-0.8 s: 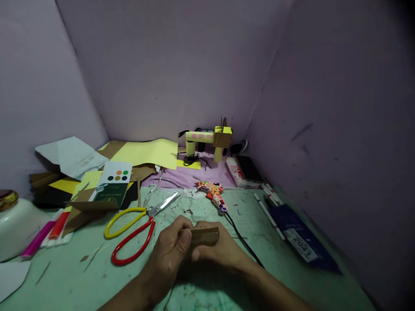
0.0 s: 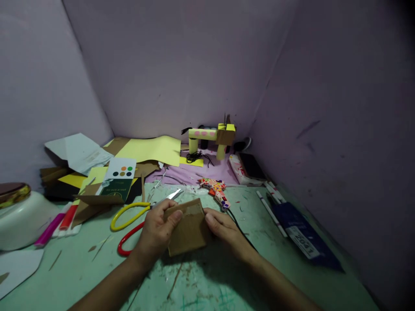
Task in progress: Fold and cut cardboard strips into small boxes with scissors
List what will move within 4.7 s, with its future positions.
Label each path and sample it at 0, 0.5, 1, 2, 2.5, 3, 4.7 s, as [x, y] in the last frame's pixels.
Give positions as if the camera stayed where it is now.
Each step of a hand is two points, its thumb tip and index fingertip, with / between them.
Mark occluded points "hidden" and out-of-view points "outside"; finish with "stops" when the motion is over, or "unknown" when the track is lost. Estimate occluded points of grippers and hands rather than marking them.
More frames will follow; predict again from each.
folded brown cardboard sleeve: [187, 227] [192, 234] [201, 227] [191, 209] [193, 223] [195, 227] [197, 208]
cardboard piece with green and white printed side and colored dots: [114, 182] [114, 182] [114, 182] [114, 182] [114, 182] [113, 179] [200, 236]
left hand: [183, 211]/[178, 215] [193, 217]/[188, 222] [211, 246]/[210, 256] [193, 217]/[183, 234] [163, 199]/[156, 218] [93, 199]/[99, 193] [187, 229]/[192, 220]
right hand: [206, 215]/[191, 219] [201, 215]/[196, 225] [215, 208]/[206, 218] [203, 218]/[210, 235] [197, 220]/[205, 236] [204, 217]/[215, 232] [206, 231]/[197, 218]

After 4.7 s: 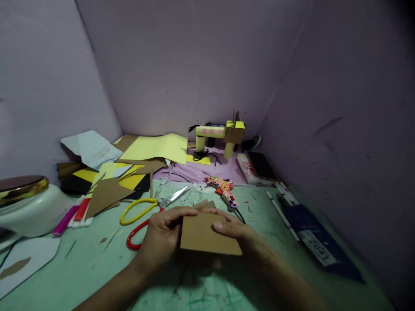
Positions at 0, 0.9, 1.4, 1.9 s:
cardboard piece with green and white printed side and colored dots: [207, 234] [196, 219] [194, 217] hidden
left hand: [194, 227]/[200, 218] [198, 217]/[192, 211] [195, 214]/[190, 210] unknown
right hand: [215, 230]/[204, 216] [201, 227]/[201, 226] [203, 230]/[198, 217] [216, 208]/[221, 194]

